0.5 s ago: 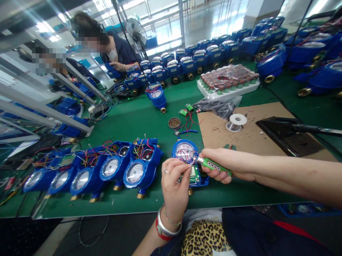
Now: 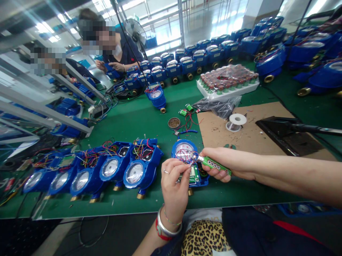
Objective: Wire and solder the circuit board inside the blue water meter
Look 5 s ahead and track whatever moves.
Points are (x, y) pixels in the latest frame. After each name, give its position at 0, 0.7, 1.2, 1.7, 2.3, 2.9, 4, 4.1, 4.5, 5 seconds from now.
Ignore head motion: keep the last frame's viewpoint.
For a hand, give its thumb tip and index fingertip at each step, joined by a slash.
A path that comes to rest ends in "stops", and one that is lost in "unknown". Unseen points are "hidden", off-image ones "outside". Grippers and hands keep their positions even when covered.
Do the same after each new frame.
green lighter: (215, 166) (215, 164) (214, 164) (213, 167) (213, 157) (209, 123) stops
bundle of thin colored wires: (188, 159) (188, 158) (187, 158) (187, 159) (187, 158) (188, 157) (198, 157) (195, 157) (181, 156) (182, 155)
left hand: (189, 169)/(191, 170) (188, 169)/(191, 170) (188, 169)/(190, 170) (187, 169)/(189, 171) (186, 168)/(187, 170) (185, 166)/(185, 167) (200, 169)/(192, 151) (193, 167)/(186, 151) (184, 164)/(181, 156) (176, 157)/(176, 158)
right hand: (200, 159)/(207, 170) (201, 156)/(207, 167) (199, 156)/(206, 167) (198, 157)/(205, 170) (200, 145)/(206, 158) (199, 153)/(195, 149) (205, 153)/(203, 154) (203, 154)/(201, 155) (186, 156)/(184, 157) (188, 149)/(181, 136)

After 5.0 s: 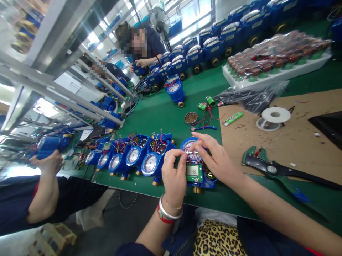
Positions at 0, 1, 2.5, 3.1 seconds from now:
right hand: (197, 149)/(191, 134) (203, 147)/(197, 146) (191, 156)/(187, 152) (189, 154)/(185, 155)

